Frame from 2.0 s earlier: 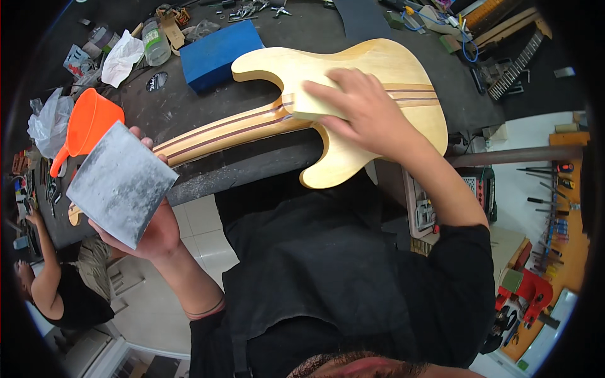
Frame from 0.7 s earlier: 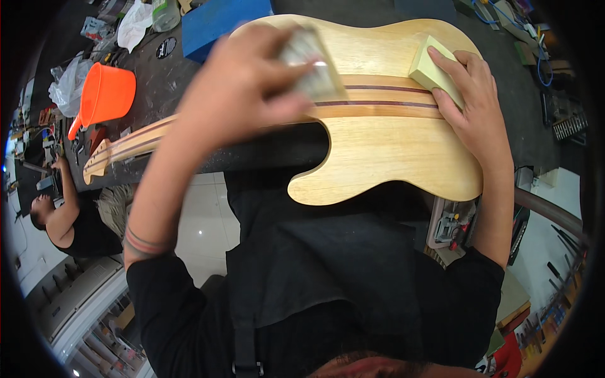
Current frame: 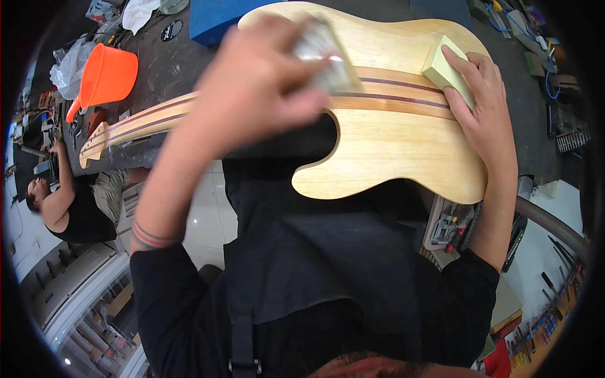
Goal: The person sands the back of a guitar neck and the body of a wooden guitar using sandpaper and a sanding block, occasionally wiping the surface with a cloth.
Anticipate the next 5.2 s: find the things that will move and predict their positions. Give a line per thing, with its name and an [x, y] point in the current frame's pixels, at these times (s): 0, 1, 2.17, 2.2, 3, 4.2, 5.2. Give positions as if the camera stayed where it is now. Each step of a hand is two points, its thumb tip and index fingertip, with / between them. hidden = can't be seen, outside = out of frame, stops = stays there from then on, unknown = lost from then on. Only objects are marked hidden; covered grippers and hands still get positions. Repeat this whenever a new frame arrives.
square sanding block with gray sandpaper: [321, 57] [384, 148] [305, 33] [317, 43] outside [336, 68] [327, 75]
pale yellow sponge block: [448, 72] [450, 72] [449, 70] [449, 70] [376, 87] [444, 91] [443, 89]
left hand: [309, 93]/[330, 55] [377, 183]/[408, 154] [327, 95]/[347, 60] [315, 77]/[333, 42] [230, 11]/outside [332, 108]/[352, 59] [322, 110]/[344, 75]
right hand: [452, 88]/[446, 50] [454, 91]/[449, 52] [453, 91]/[450, 53] [453, 91]/[450, 52] [390, 110]/[365, 66] [447, 111]/[441, 68] [448, 111]/[438, 70]

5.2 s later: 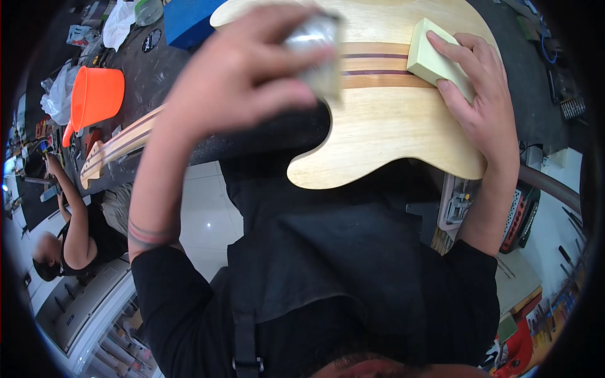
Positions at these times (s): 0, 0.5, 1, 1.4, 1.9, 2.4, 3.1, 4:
square sanding block with gray sandpaper: [310, 57] [364, 161] [381, 128] [377, 150] [322, 81] [341, 166] [316, 106] [284, 31]
left hand: [310, 94]/[329, 54] [344, 196]/[379, 162] [371, 171]/[401, 132] [370, 196]/[401, 160] [335, 124]/[351, 74] [342, 213]/[367, 172] [325, 150]/[347, 99] [288, 55]/[300, 20]

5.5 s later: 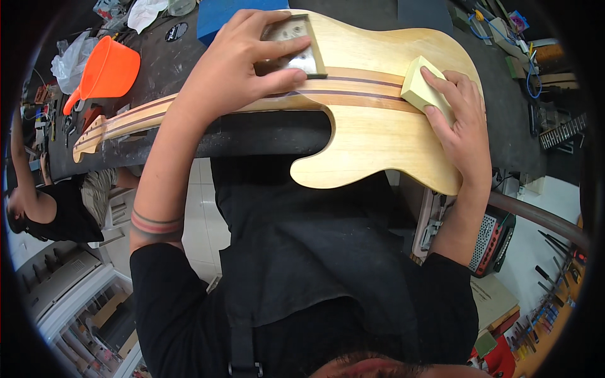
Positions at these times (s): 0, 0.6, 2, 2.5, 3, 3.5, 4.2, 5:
square sanding block with gray sandpaper: [291, 47] [287, 35] [391, 89] [362, 92] [343, 92] [323, 76] [396, 74] [405, 84]
pale yellow sponge block: [427, 89] [429, 90] [466, 106] [465, 108] [469, 108] [468, 107] [465, 101] [465, 102]
left hand: [290, 74]/[301, 40] [295, 48]/[296, 14] [389, 123]/[406, 83] [352, 133]/[378, 93] [337, 133]/[362, 91] [329, 113]/[347, 74] [394, 106]/[406, 70] [406, 117]/[415, 81]
right hand: [430, 108]/[424, 72] [432, 110]/[428, 74] [466, 115]/[471, 90] [463, 116]/[470, 91] [467, 112]/[475, 91] [467, 110]/[476, 90] [463, 105]/[471, 84] [462, 105]/[471, 83]

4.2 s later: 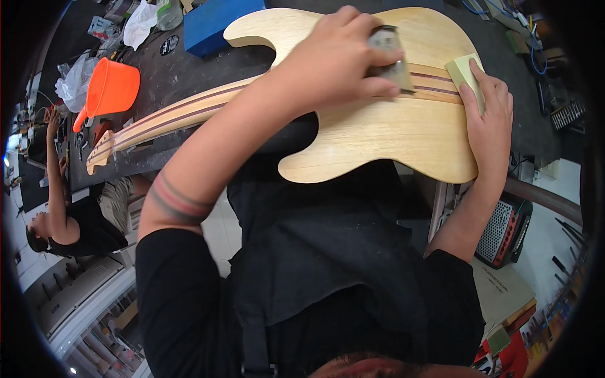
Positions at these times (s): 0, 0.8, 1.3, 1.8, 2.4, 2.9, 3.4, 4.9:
square sanding block with gray sandpaper: [386, 60] [397, 69] [188, 39] [317, 69] [375, 65] [378, 60] [365, 94] [350, 60]
pale yellow sponge block: [466, 81] [467, 83] [325, 70] [461, 94] [455, 87] [456, 89] [461, 91] [463, 93]
left hand: [387, 93]/[396, 54] [402, 103]/[408, 64] [191, 28]/outside [318, 104]/[335, 64] [375, 100]/[387, 62] [381, 94]/[392, 57] [368, 130]/[385, 93] [362, 87]/[356, 50]
right hand: [464, 85]/[471, 62] [464, 86]/[471, 62] [324, 89]/[322, 44] [458, 103]/[465, 74] [451, 95]/[459, 66] [456, 98]/[463, 71] stops

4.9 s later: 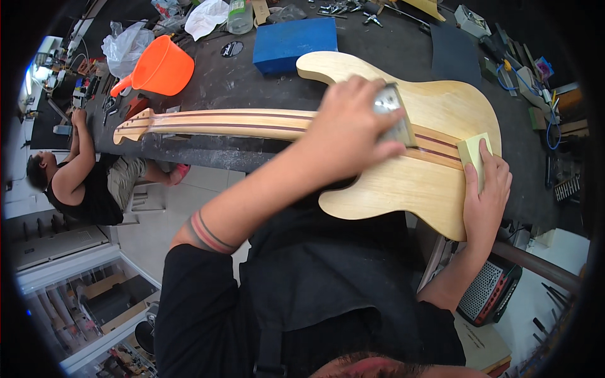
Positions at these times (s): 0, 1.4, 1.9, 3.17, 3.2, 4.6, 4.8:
square sanding block with gray sandpaper: [388, 117] [392, 170] [364, 126] [232, 54] [225, 57] [244, 77] [321, 88]
pale yellow sponge block: [475, 159] [472, 155] [473, 156] [342, 108] [325, 115] [367, 132] [431, 168]
left hand: [393, 143]/[395, 109] [384, 198]/[404, 164] [358, 155]/[373, 115] [186, 44]/[220, 18] [174, 47]/[210, 20] [196, 56]/[266, 34] [324, 118]/[336, 69]
right hand: [470, 165]/[482, 142] [468, 161]/[478, 137] [469, 162]/[481, 138] [355, 135]/[368, 104] [323, 139]/[332, 106] [366, 153]/[373, 113] [431, 188]/[432, 151]

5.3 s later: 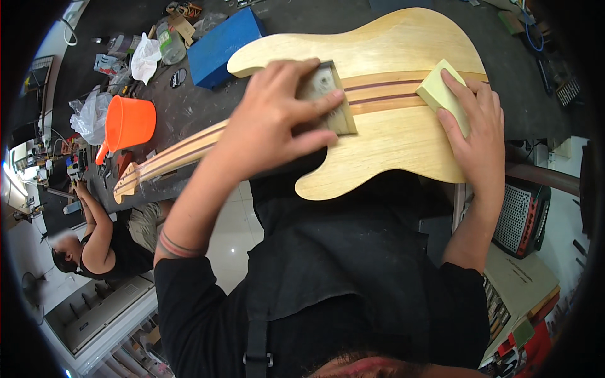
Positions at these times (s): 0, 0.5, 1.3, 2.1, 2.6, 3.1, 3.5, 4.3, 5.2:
square sanding block with gray sandpaper: [321, 100] [283, 66] [337, 105] [424, 80] [378, 78] [295, 96] [419, 134] [321, 178] [433, 143]
pale yellow sponge block: [443, 94] [442, 90] [447, 91] [532, 106] [515, 91] [524, 107] [523, 93] [506, 67] [503, 60]
left hand: [319, 125]/[337, 92] [289, 90]/[289, 58] [343, 129]/[348, 95] [430, 111]/[431, 80] [383, 109]/[389, 71] [301, 129]/[300, 92] [417, 163]/[430, 132] [329, 214]/[339, 175] [436, 177]/[442, 143]
right hand: [446, 112]/[447, 74] [444, 105]/[442, 69] [448, 105]/[446, 70] [551, 103]/[536, 77] [534, 91]/[516, 61] [542, 111]/[535, 84] [541, 90]/[535, 66] [524, 59]/[507, 32] [517, 60]/[491, 28]

